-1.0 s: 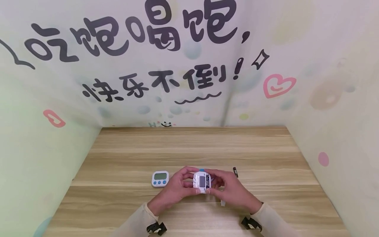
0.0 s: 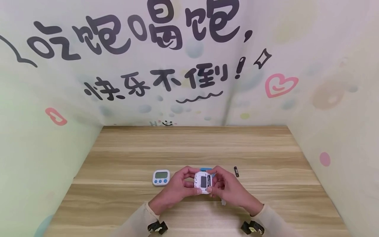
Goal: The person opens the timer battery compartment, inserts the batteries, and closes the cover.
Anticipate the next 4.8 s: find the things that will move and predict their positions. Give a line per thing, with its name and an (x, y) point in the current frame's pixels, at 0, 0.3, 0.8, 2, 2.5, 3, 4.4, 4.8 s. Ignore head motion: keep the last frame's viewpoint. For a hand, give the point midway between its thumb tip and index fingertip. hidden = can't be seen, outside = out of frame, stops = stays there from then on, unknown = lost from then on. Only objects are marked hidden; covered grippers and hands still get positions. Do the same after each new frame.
white battery cover: (223, 202) (223, 202) (223, 202) (224, 196) (221, 190) (215, 180) (210, 186) (207, 177)
right hand: (206, 182) (205, 180) (206, 178) (220, 197) (217, 188) (213, 177) (207, 185) (204, 181)

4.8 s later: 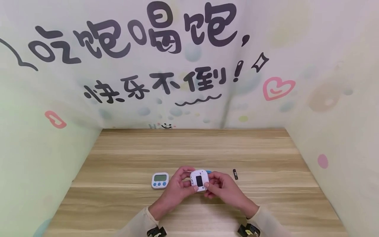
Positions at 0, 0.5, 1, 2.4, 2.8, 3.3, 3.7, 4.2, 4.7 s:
white digital timer: (200, 180) (202, 177) (196, 176) (182, 178) (182, 179) (181, 178) (184, 178) stops
left hand: (196, 179) (195, 177) (190, 177) (180, 178) (180, 180) (172, 174) (161, 176) stops
right hand: (203, 183) (203, 179) (197, 179) (185, 179) (184, 180) (176, 176) (170, 176) (167, 179) (166, 178)

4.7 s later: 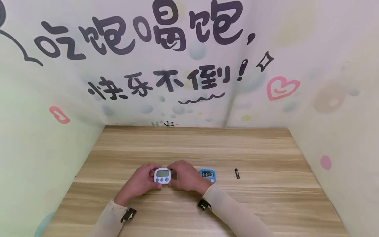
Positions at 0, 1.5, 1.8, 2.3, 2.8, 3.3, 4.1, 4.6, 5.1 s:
white digital timer: (162, 175) (194, 168) (198, 169) (202, 177) (203, 182) (202, 182) (199, 180) stops
white battery cover: hidden (199, 167) (203, 168) (208, 176) (209, 182) (209, 182) (218, 198) (222, 204) (222, 205)
left hand: (161, 176) (189, 170) (194, 170) (199, 177) (201, 182) (200, 181) (195, 179) stops
right hand: (168, 176) (195, 174) (200, 173) (203, 174) (203, 181) (203, 179) (212, 194) (216, 197) (228, 174)

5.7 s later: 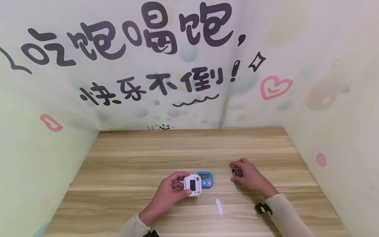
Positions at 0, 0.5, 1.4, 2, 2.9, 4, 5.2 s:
black battery: (234, 173) (232, 173) (212, 170) (203, 180) (202, 184) (204, 184) (201, 183)
right hand: (230, 171) (230, 174) (212, 173) (202, 183) (199, 183) (201, 184) (212, 191)

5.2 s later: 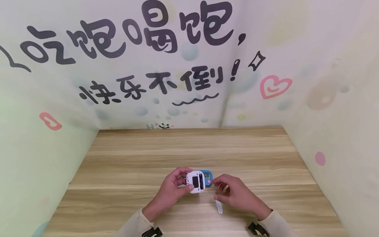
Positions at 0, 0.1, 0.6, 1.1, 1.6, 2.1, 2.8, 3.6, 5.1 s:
black battery: (201, 182) (202, 181) (204, 184) (206, 186) (205, 189) (209, 193) (214, 198) (207, 181) (205, 183)
right hand: (212, 190) (213, 192) (207, 185) (203, 185) (203, 189) (201, 189) (212, 198) (207, 184) (203, 184)

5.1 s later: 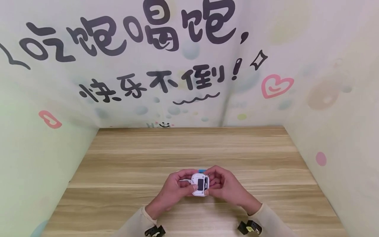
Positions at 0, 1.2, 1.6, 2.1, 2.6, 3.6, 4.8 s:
white digital timer: (200, 184) (189, 181) (187, 181) (189, 183) (190, 183) (195, 181) (199, 181)
black battery: (206, 183) (195, 180) (193, 181) (194, 182) (195, 183) (200, 181) hidden
white battery cover: (220, 210) (220, 210) (238, 194) (235, 193) (232, 184) (207, 181) (205, 181)
left hand: (197, 179) (186, 177) (184, 178) (185, 178) (186, 179) (191, 178) (196, 177)
right hand: (204, 184) (234, 184) (237, 196) (234, 193) (229, 183) (205, 177) (202, 179)

